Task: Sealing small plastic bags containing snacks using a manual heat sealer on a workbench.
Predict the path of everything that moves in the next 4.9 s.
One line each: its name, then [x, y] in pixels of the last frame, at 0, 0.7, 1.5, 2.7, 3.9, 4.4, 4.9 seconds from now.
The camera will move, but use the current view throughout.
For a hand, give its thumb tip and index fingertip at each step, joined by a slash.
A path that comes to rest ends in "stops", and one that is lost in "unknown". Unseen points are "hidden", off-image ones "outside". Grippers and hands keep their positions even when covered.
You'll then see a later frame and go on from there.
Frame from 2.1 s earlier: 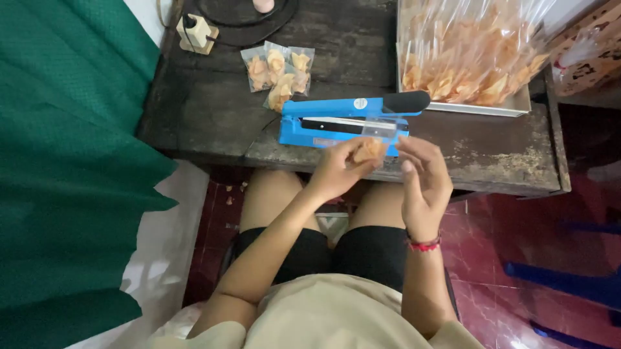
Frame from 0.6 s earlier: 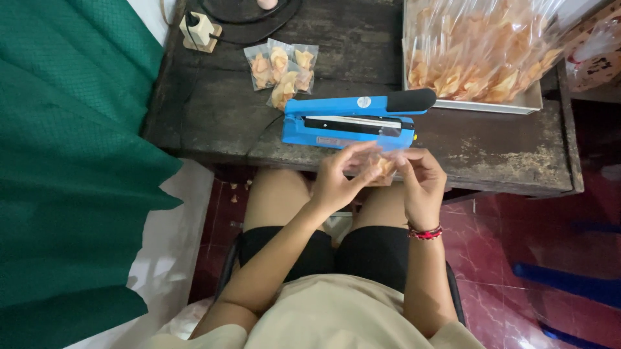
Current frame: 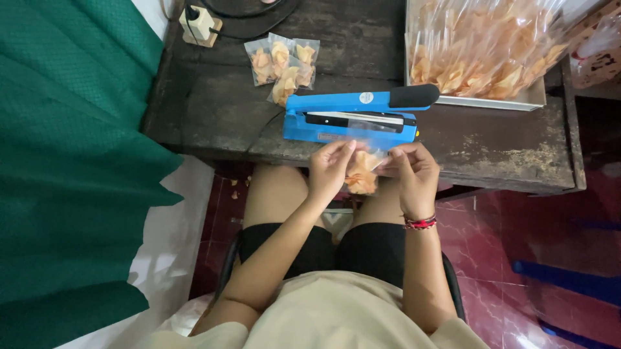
small clear bag of chips: [364, 167] [367, 163] [365, 156] [355, 161] [349, 145] stops
left hand: [358, 140]/[362, 139] [377, 178]/[367, 166] [373, 166]/[362, 162] [357, 151]/[354, 149] [360, 142]/[352, 144] stops
right hand: [397, 148]/[392, 152] [386, 154]/[383, 156] [373, 167]/[374, 165] [370, 153]/[369, 156] [366, 132]/[364, 136] [422, 96]/[429, 82] [413, 111]/[412, 92]

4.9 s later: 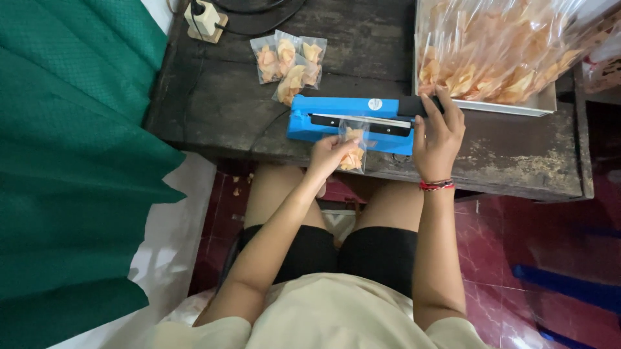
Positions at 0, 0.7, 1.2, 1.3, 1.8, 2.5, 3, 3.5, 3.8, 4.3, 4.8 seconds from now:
left hand: [362, 142]/[354, 141] [361, 142]/[354, 143] [360, 142]/[352, 142] [361, 142]/[352, 143] [355, 159]/[346, 154] [355, 150]/[345, 152] [355, 148]/[345, 151] [353, 150]/[347, 147] stops
right hand: [421, 114]/[422, 95] [422, 136]/[420, 104] [419, 137]/[419, 104] [418, 136]/[419, 104] [398, 135]/[420, 105] [399, 133]/[420, 105] [404, 128]/[423, 101] [400, 129]/[419, 106] stops

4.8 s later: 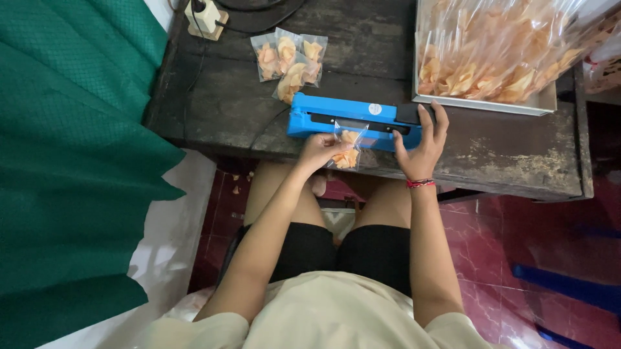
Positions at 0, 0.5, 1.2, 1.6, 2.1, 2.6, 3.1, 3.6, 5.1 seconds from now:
right hand: [396, 127]/[420, 104] [396, 127]/[419, 104] [396, 127]/[419, 105] [397, 127]/[420, 106] [397, 127]/[420, 105] [397, 126]/[419, 105] [397, 127]/[420, 106] [398, 126]/[420, 105] [440, 143]/[424, 106]

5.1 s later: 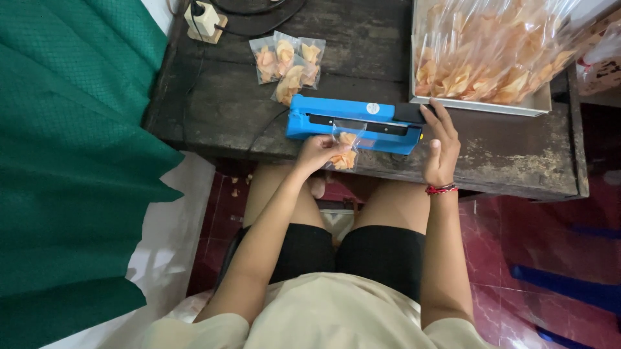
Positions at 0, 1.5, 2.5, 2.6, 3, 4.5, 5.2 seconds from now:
right hand: [436, 141]/[420, 106] [419, 130]/[418, 109] [418, 130]/[418, 109] [419, 130]/[419, 109] [417, 129]/[418, 109] [418, 134]/[410, 134] [430, 80]/[430, 74]

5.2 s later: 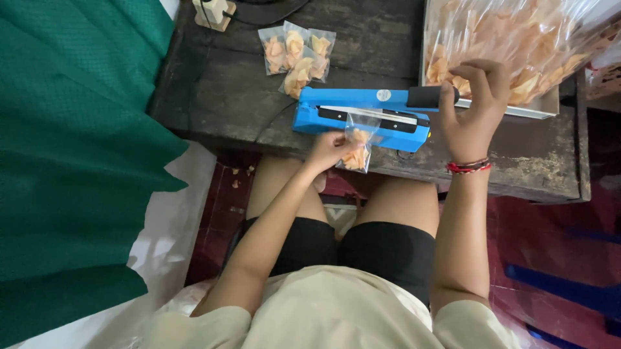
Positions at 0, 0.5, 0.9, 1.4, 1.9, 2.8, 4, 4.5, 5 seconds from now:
small clear bag of chips: [358, 145] [355, 139] [353, 139] [352, 138] [352, 137] [351, 137] [351, 135] [350, 136] [355, 145]
left hand: [362, 145]/[361, 144] [360, 134]/[353, 139] [357, 131]/[350, 141] [355, 131]/[347, 142] [355, 141]/[349, 145] [354, 139]/[350, 144] [354, 140]/[349, 146] [354, 139]/[351, 139] [359, 147]/[353, 143]
right hand: [451, 78]/[451, 72] [424, 74]/[428, 84] [420, 93]/[416, 97] [416, 95]/[418, 108] [414, 96]/[419, 115] [414, 95]/[419, 115] [414, 97]/[416, 113] [419, 93]/[418, 100] [471, 107]/[475, 87]

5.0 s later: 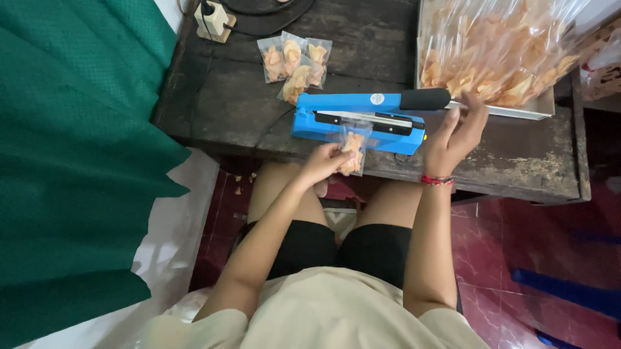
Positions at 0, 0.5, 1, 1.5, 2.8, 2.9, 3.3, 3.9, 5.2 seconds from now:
small clear bag of chips: [353, 150] [372, 165] [375, 176] [375, 181] [360, 157] [337, 136] [274, 78] [282, 78] [280, 50]
left hand: [357, 152]/[351, 149] [373, 180]/[366, 164] [375, 191]/[370, 175] [374, 196]/[368, 181] [359, 171]/[354, 152] [341, 148]/[334, 137] [272, 79]/[264, 75] [299, 89]/[282, 78] [294, 51]/[278, 54]
right hand: [460, 110]/[464, 91] [394, 132]/[390, 135] [391, 136]/[399, 165] [390, 138]/[399, 169] [391, 141]/[390, 144] [406, 139]/[402, 137] [462, 129]/[451, 131] [450, 127]/[439, 135] [451, 126]/[440, 133]

